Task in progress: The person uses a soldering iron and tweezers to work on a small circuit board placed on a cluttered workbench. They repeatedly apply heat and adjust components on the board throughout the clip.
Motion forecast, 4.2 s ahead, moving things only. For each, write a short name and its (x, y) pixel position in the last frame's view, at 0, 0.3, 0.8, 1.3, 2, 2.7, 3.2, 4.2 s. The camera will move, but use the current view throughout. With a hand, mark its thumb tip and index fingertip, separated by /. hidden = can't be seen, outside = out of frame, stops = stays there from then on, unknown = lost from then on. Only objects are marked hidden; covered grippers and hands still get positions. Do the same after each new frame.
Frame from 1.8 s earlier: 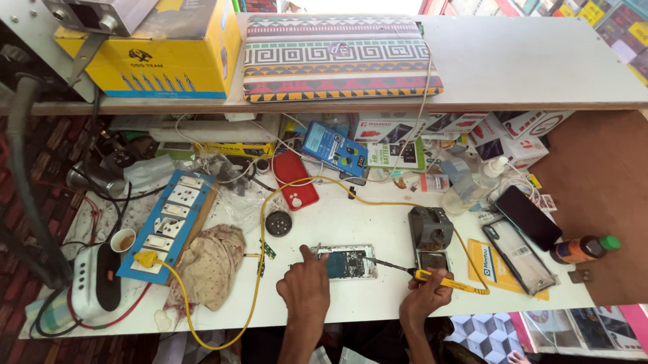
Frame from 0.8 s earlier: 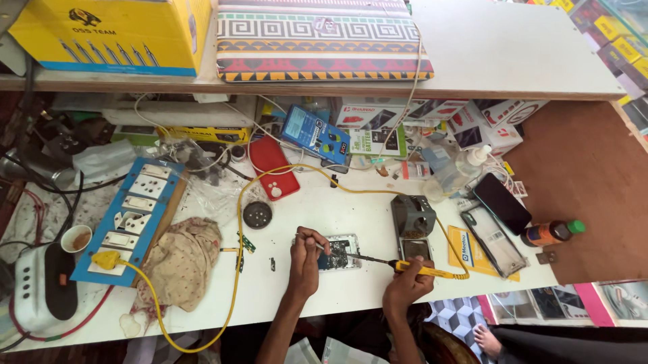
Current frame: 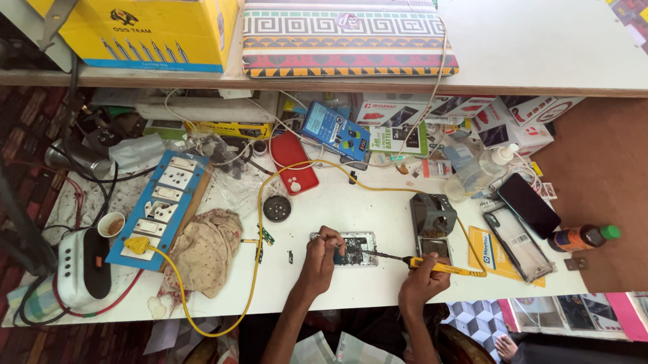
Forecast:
left hand: (333, 235)/(339, 246) (334, 237)/(336, 228) (334, 237)/(337, 235) (335, 239)/(336, 244) stops
right hand: (434, 253)/(422, 262) (436, 254)/(424, 262) (449, 257)/(435, 264) (440, 253)/(431, 262) (440, 253)/(433, 264) (437, 254)/(430, 262) (440, 255)/(432, 266) (444, 258)/(438, 267)

